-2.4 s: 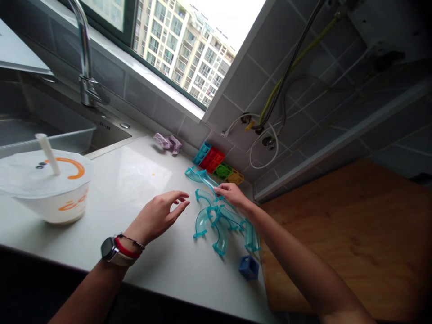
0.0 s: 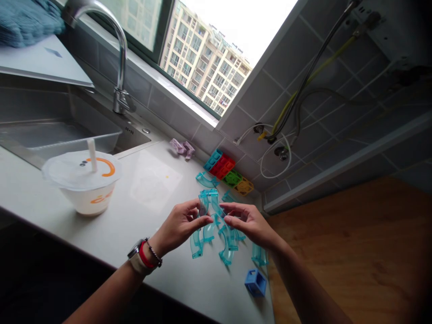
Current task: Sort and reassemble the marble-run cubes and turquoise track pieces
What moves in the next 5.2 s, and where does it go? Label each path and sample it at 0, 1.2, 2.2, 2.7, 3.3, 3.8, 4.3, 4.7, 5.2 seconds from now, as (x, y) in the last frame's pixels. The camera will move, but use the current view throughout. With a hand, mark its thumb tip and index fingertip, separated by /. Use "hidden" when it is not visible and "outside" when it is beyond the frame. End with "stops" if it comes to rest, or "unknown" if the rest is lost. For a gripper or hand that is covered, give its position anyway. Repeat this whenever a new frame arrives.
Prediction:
turquoise S-shaped track half: (198, 228) (188, 233) (185, 240) (185, 243) (197, 246) (201, 244) (204, 247) (202, 248) (191, 258)
turquoise S-shaped track half: (219, 221) (217, 221) (203, 238) (192, 246) (202, 250) (208, 247) (212, 249) (212, 250) (200, 256)
left hand: (214, 221)/(210, 219) (206, 208)/(202, 219) (209, 208)/(209, 219) (209, 213)/(210, 222) (209, 228)/(206, 231) (214, 241)/(207, 235) (197, 212)/(199, 223) (185, 218)/(188, 223) (180, 221)/(192, 224)
right hand: (224, 219)/(218, 207) (223, 231)/(220, 212) (218, 236)/(204, 228) (217, 245)/(199, 238) (217, 260)/(208, 246) (212, 266)/(210, 250) (208, 273)/(209, 256) stops

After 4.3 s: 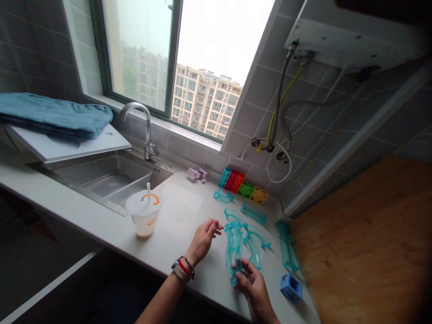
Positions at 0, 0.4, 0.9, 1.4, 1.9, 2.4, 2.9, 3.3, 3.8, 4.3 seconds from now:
turquoise S-shaped track half: (231, 252) (231, 254) (226, 261) (229, 254) (230, 251) (232, 252) (236, 250) (238, 253) (244, 252) (230, 209)
turquoise S-shaped track half: (237, 250) (238, 252) (230, 256) (233, 249) (235, 247) (237, 247) (241, 246) (244, 248) (251, 251) (233, 207)
left hand: (218, 221)/(222, 231) (210, 227)/(214, 233) (207, 229)/(217, 233) (212, 232)/(215, 231) (215, 233)/(216, 231) (216, 233)/(218, 232) (220, 239)/(217, 226) (222, 238)/(220, 236) (243, 258)/(239, 245) (221, 210)/(216, 203)
right hand: (238, 272)/(237, 261) (237, 273)/(237, 259) (237, 276)/(237, 261) (235, 277)/(238, 255) (237, 275)/(240, 256) (239, 274)/(241, 256) (245, 269)/(244, 254) (246, 270)/(244, 254) (250, 266)/(236, 263) (238, 287)/(228, 287)

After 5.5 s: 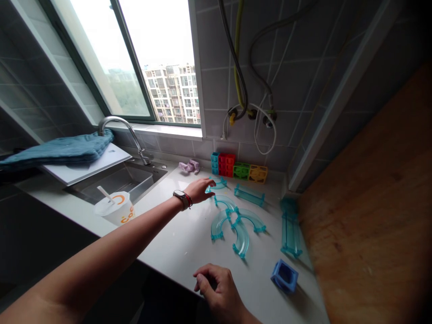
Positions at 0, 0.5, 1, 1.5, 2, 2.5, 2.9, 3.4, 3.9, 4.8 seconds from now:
turquoise curved track half: (225, 202) (225, 202) (229, 207) (229, 209) (228, 211) (227, 211) (229, 210) hidden hidden (222, 214)
left hand: (215, 195)/(215, 186) (226, 207)/(225, 202) (222, 217)/(226, 205) (224, 214)/(224, 207) (223, 214)/(222, 208) (222, 213)/(220, 208) (227, 213)/(226, 205) (238, 215)/(239, 209) (238, 213)/(238, 208) (224, 218)/(224, 213)

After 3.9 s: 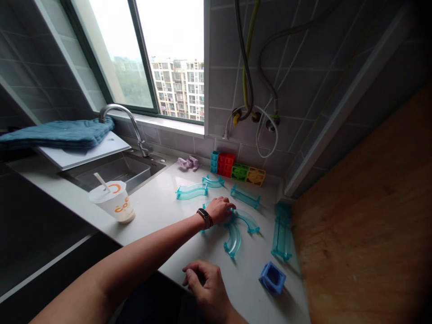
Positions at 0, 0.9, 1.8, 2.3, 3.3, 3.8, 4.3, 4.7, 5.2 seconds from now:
turquoise curved track half: hidden (219, 212) (218, 210) (216, 209) (206, 215) (205, 217) (216, 224) (219, 225) (212, 233)
turquoise curved track half: (204, 224) (202, 224) (201, 223) (200, 223) (187, 235) (189, 241) (197, 251) (200, 251) (200, 264)
left hand: (232, 213)/(233, 208) (218, 216)/(219, 212) (212, 213)/(210, 210) (210, 213)/(207, 211) (198, 222)/(198, 221) (199, 226)/(198, 224) (205, 231)/(202, 229) (205, 233)/(202, 228) (202, 234)/(196, 238)
right hand: (187, 272)/(182, 276) (187, 272)/(181, 276) (186, 272)/(180, 276) (187, 272)/(180, 277) (192, 268)/(188, 258) (192, 267)/(193, 245) (196, 260)/(197, 240) (199, 260)/(198, 243) (202, 256)/(200, 257)

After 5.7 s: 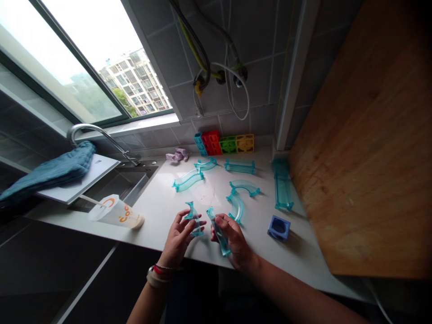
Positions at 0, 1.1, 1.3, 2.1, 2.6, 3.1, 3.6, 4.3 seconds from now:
turquoise curved track half: (194, 220) (176, 218) (171, 216) (187, 234) (187, 235) (189, 235) (193, 235) (195, 234)
turquoise curved track half: (219, 233) (204, 234) (208, 217) (203, 232) stops
left hand: (195, 219)/(191, 212) (182, 219)/(179, 205) (178, 219)/(174, 207) (190, 233)/(191, 222) (192, 236)/(191, 223) (194, 235)/(193, 223) (197, 237)/(196, 224) (201, 236)/(198, 223)
right hand: (217, 217)/(214, 223) (202, 230)/(201, 219) (204, 222)/(208, 235) (202, 240)/(215, 249) (200, 244)/(214, 251) (200, 244)/(214, 253) (199, 244)/(213, 253) (201, 238)/(212, 251)

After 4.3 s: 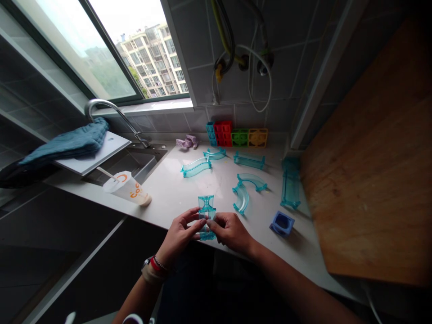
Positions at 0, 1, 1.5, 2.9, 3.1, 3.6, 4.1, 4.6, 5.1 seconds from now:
turquoise curved track half: (203, 216) (188, 205) (185, 220) (183, 193) (196, 176) (201, 176) stops
turquoise curved track half: (211, 216) (193, 203) (189, 219) (182, 190) (196, 173) (200, 173) stops
turquoise curved track half: (242, 198) (242, 198) (242, 198) (242, 198) (242, 198) (242, 198) (242, 198) (240, 205) (214, 211)
turquoise curved track half: (252, 179) (252, 179) (252, 179) (252, 179) (252, 179) (252, 179) (247, 177) (245, 187) (232, 210)
left hand: (206, 220)/(203, 208) (185, 203)/(196, 203) (202, 216)/(202, 204) (185, 186)/(190, 180) (172, 186)/(180, 182) (177, 186)/(187, 188) (185, 191)/(193, 188) (188, 191)/(197, 189) (202, 208)/(216, 197)
right hand: (206, 221)/(215, 234) (220, 204)/(216, 220) (216, 209)/(215, 222) (206, 192)/(204, 183) (212, 177)/(210, 170) (217, 163)/(227, 161) (231, 190)/(246, 192) (237, 211)/(242, 204) (229, 221)/(222, 209)

